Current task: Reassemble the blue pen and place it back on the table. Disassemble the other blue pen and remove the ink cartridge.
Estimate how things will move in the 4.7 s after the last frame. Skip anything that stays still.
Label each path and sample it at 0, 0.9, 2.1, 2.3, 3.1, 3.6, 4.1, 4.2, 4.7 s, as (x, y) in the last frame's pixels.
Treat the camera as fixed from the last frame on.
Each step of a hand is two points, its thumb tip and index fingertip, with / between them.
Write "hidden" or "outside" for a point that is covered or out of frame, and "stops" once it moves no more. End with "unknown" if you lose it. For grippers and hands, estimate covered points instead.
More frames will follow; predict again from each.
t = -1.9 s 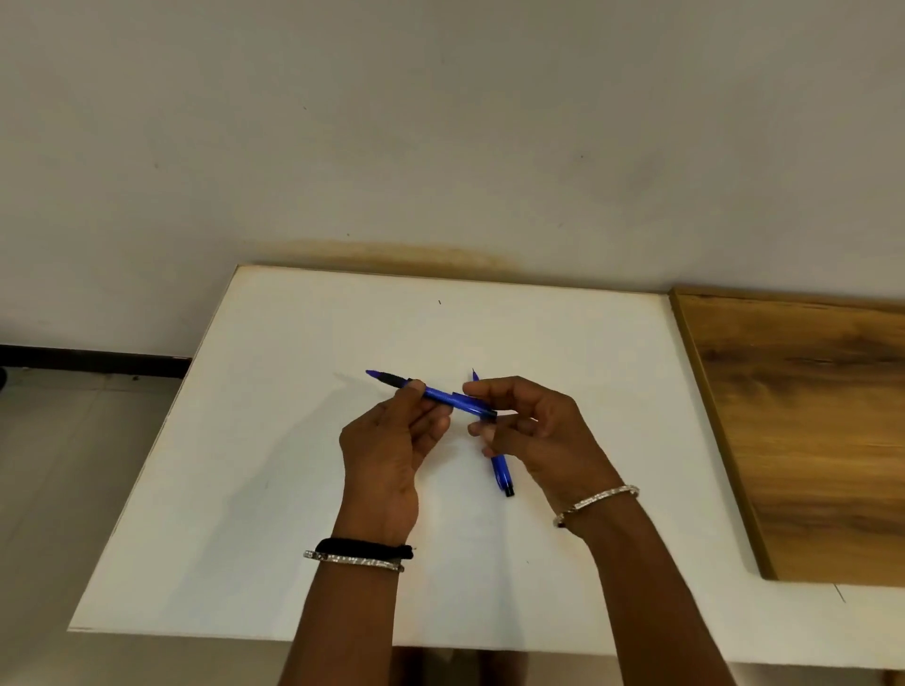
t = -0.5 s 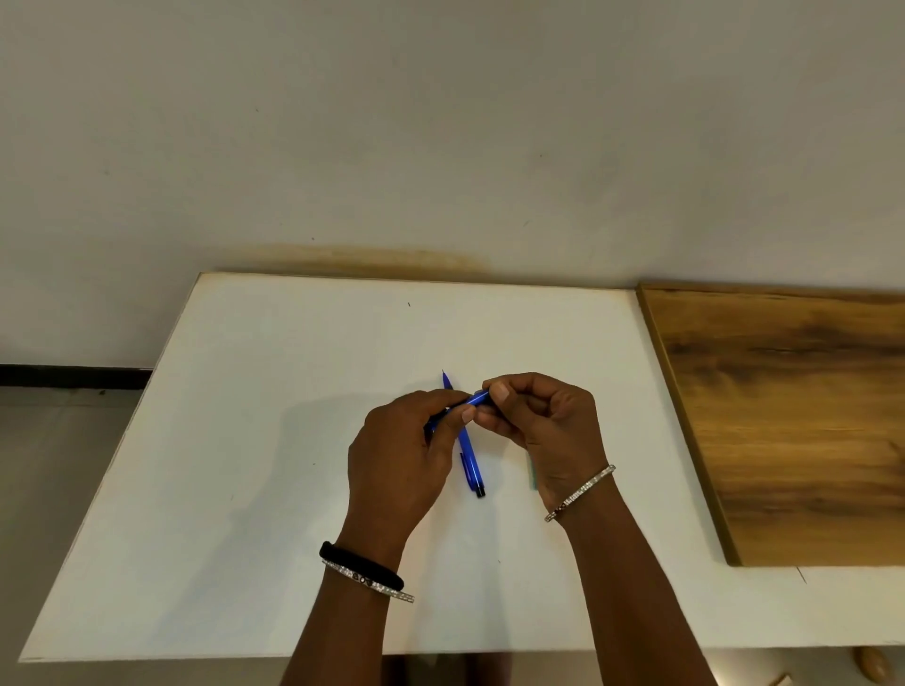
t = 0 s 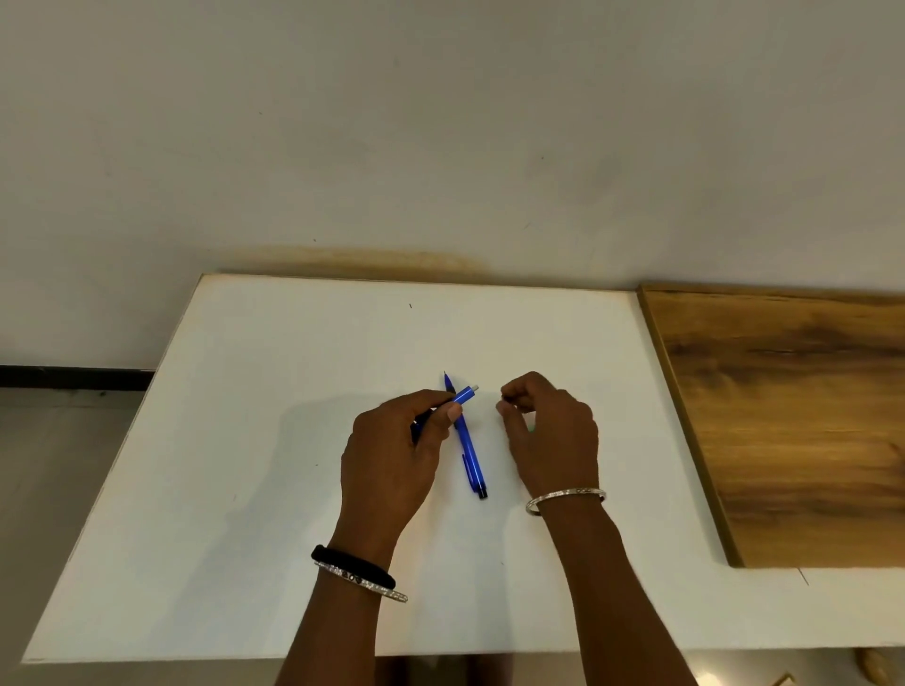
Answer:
blue mechanical pencil: (428, 417) (427, 424) (425, 415) (425, 416) (435, 417) (436, 418) (427, 412) (421, 407) (405, 401)
small black pencil cap: (508, 400) hidden (497, 416) stops
small gray eraser plug: (475, 388) (475, 397) (495, 435) stops
translucent green tube: (536, 481) (536, 481) (536, 481) (536, 481) (541, 459) (518, 412) (498, 397) (492, 394) (469, 394)
left hand: (452, 402)/(451, 391) (454, 408)/(449, 396) (448, 399)/(452, 395) (448, 399)/(452, 396) (459, 402)/(459, 395) (484, 411)/(474, 392) (478, 407)/(471, 397) (469, 399)/(463, 388) (448, 381)/(439, 372)
right hand: (503, 397)/(508, 390) (479, 396)/(478, 391) (495, 428)/(496, 425) (497, 423)/(497, 422) (518, 442)/(551, 445) (510, 398)/(521, 394) (522, 385)/(514, 378) (523, 388)/(511, 383) (498, 414)/(490, 397)

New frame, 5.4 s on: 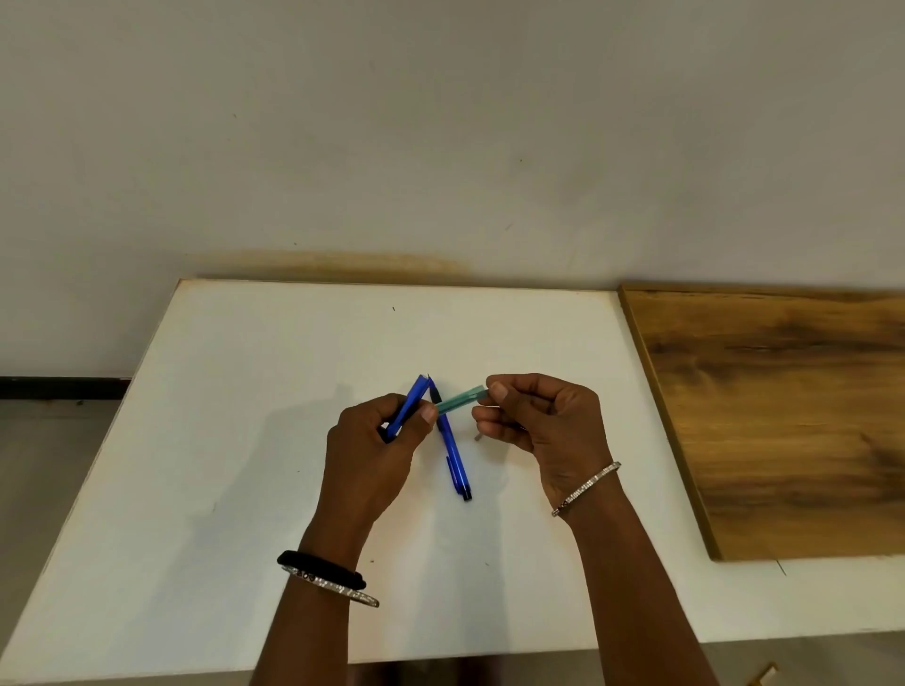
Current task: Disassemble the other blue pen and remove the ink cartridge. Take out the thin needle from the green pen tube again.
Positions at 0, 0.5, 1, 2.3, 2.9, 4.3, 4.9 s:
blue mechanical pencil: (396, 423) (388, 429) (406, 433) (423, 434) (427, 438) (421, 431) (413, 431)
small gray eraser plug: (478, 436) (478, 436) (478, 436) (478, 436) (478, 436) (479, 435) (476, 416)
translucent green tube: (455, 402) (449, 402) (464, 404) (512, 455) (503, 465) stops
thin needle-like pencil lead: hidden (491, 378) (500, 428) hidden (487, 389) hidden hidden
left hand: (430, 402)/(428, 407) (426, 413)/(428, 410) (450, 421)/(445, 415) (459, 405)/(458, 418) (464, 415)/(454, 406) (455, 408)/(450, 401) (449, 409)/(445, 401)
right hand: (496, 388)/(490, 381) (530, 367)/(518, 367) (511, 393)/(503, 385) (523, 431)/(529, 436) (516, 366)/(524, 358) (482, 416)/(498, 422) (474, 407)/(486, 414)

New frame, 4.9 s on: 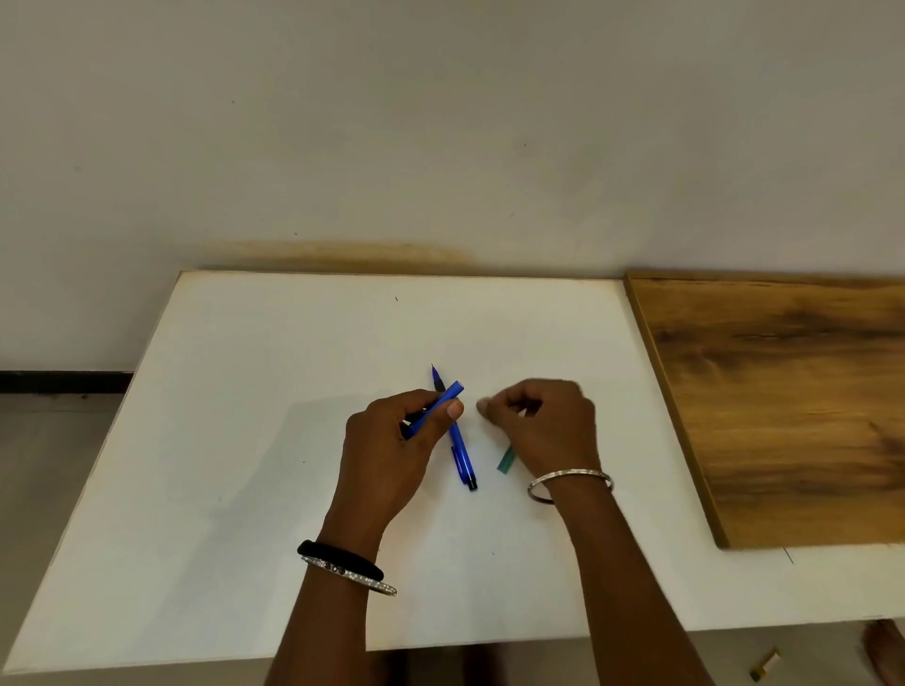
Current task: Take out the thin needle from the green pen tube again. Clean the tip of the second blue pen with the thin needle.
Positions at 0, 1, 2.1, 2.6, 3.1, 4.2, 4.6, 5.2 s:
blue mechanical pencil: (419, 421) (424, 424) (427, 419) (423, 422) (432, 420) (500, 396) (565, 415) (570, 413)
small black pencil cap: (485, 408) (485, 408) (485, 408) (484, 380) (477, 387) (553, 342) (635, 390) (641, 395)
small gray eraser plug: (481, 406) (472, 390) (465, 380) (466, 385) hidden hidden hidden hidden
left hand: (455, 399)/(450, 392) (461, 406)/(444, 389) (455, 396)/(457, 395) (457, 405)/(449, 393) (464, 409)/(452, 398) (469, 390)/(469, 402) (486, 437)/(503, 430) (488, 435)/(506, 425)
right hand: (479, 398)/(491, 405) (483, 386)/(481, 386) (486, 404)/(485, 384) (486, 383)/(490, 371) (484, 387)/(478, 374) (546, 344)/(528, 348) (626, 367)/(609, 402) (623, 367)/(622, 400)

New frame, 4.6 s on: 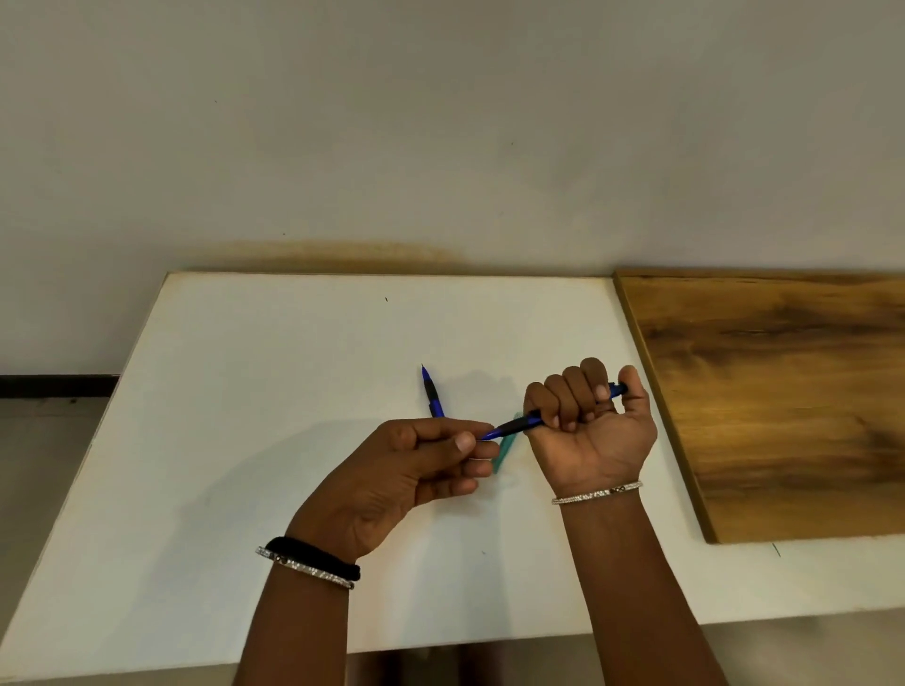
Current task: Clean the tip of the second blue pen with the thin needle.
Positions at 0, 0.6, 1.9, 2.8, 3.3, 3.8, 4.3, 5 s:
blue mechanical pencil: (553, 413) (558, 411) (563, 407) (560, 408) (559, 407) (556, 408) (554, 406) (487, 387)
small black pencil cap: (622, 388) (628, 392) (639, 378) (635, 379) (635, 381) (632, 383) (632, 378) (538, 342)
left hand: (473, 437)/(491, 429) (474, 434)/(494, 425) (473, 432)/(495, 424) (471, 432)/(493, 425) (470, 430)/(491, 424) (468, 430)/(490, 425) (470, 431)/(491, 425) (446, 416)/(462, 425)
right hand: (614, 365)/(597, 400) (610, 365)/(609, 398) (624, 351)/(616, 390) (623, 353)/(610, 390) (620, 353)/(611, 392) (615, 355)/(611, 392) (619, 352)/(606, 389) (498, 352)/(485, 333)

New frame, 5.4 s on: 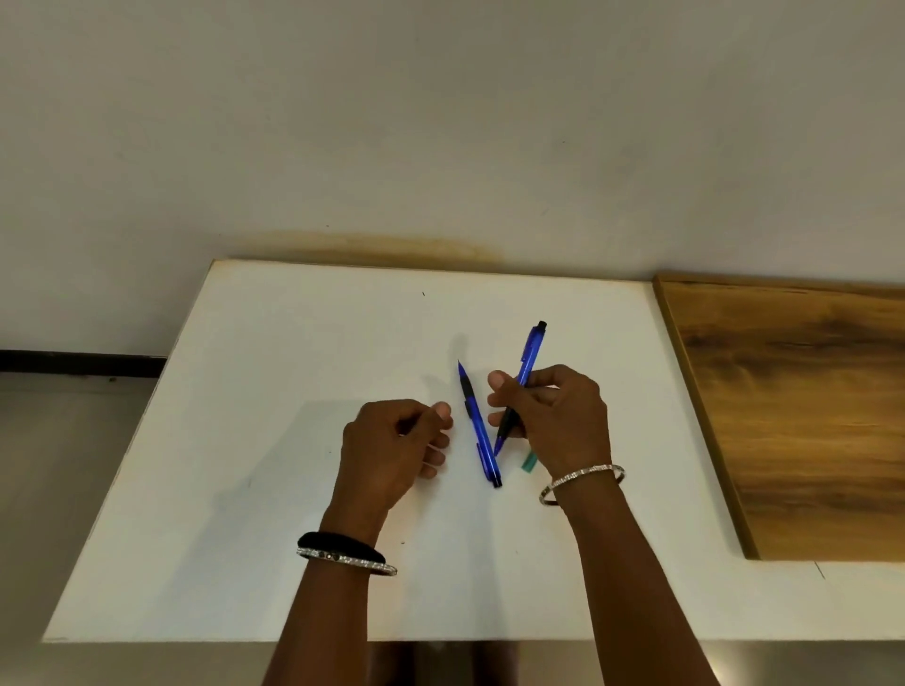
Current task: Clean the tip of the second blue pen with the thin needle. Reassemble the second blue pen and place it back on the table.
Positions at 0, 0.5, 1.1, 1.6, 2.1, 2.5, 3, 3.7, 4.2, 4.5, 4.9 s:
blue mechanical pencil: (520, 385) (430, 395) (430, 422) (439, 422) (443, 424) (443, 423) (468, 409) stops
blue mechanical pencil: (478, 424) (478, 424) (478, 424) (478, 424) (467, 422) (465, 423) (493, 404) stops
small black pencil cap: (542, 327) (493, 397) (434, 482) (445, 481) stops
translucent green tube: (530, 461) (530, 461) (530, 461) (530, 461) (530, 461) (530, 461) (530, 461) (550, 437) (551, 439) (548, 417) (547, 405)
small green tube cap: hidden (566, 416) (566, 416) (566, 416) (566, 416) (566, 416) (566, 416) (565, 417) (575, 400) (582, 389) hidden
left hand: (445, 401)/(449, 421) (439, 406)/(440, 358) (463, 438)/(433, 425) (477, 442)/(435, 432) (464, 432)/(433, 427) (450, 423)/(435, 420) (448, 399)/(442, 405) (553, 432)/(533, 422) (549, 437)/(531, 429) (543, 420)/(532, 409) (535, 409)/(531, 398)
right hand: (492, 375)/(515, 387) (445, 400)/(458, 395) (462, 385)/(463, 381) (478, 404)/(494, 411) (458, 417)/(474, 418) (453, 417)/(473, 419) (573, 398)/(579, 403) (564, 419)/(565, 412) (562, 424)/(575, 423) (585, 395)/(578, 377) (565, 384)/(567, 369)

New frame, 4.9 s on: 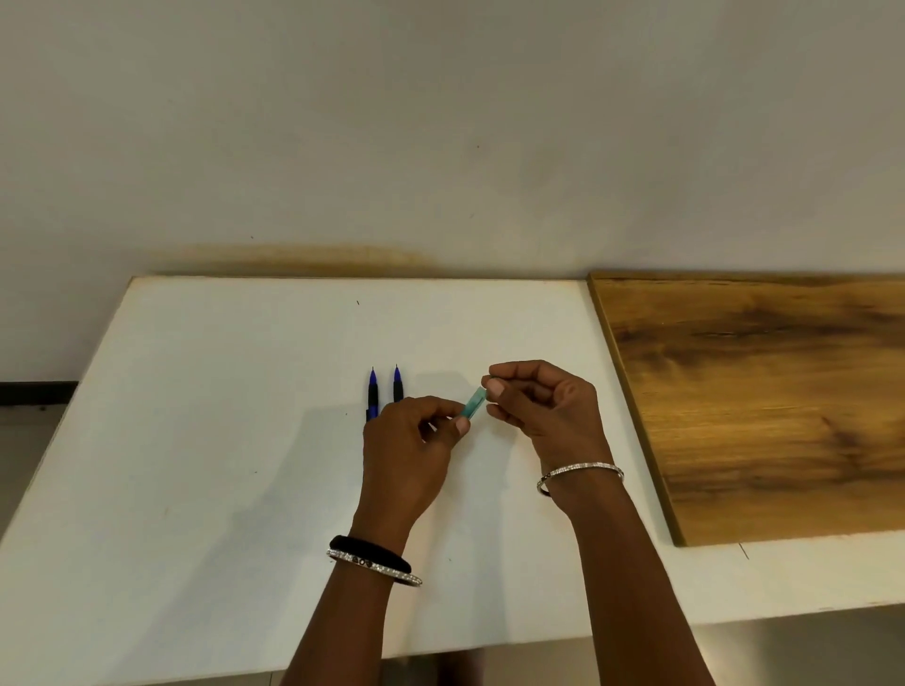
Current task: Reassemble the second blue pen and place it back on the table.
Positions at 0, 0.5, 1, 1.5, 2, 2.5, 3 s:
translucent green tube: (470, 409) (464, 413) (461, 419) (453, 413) (436, 412) (450, 432) (444, 432)
small green tube cap: hidden hidden hidden (462, 395) (448, 386) (449, 395) (438, 399)
left hand: (465, 412)/(462, 402) (455, 416)/(455, 402) (450, 423)/(452, 410) (444, 417)/(448, 408) (432, 415)/(431, 408) (366, 392)/(368, 397) (364, 405)/(363, 402)
right hand: (492, 386)/(494, 370) (486, 392)/(486, 378) (480, 397)/(479, 388) (467, 381)/(467, 379) (448, 395)/(449, 382) (444, 398)/(456, 388) (439, 394)/(448, 395)

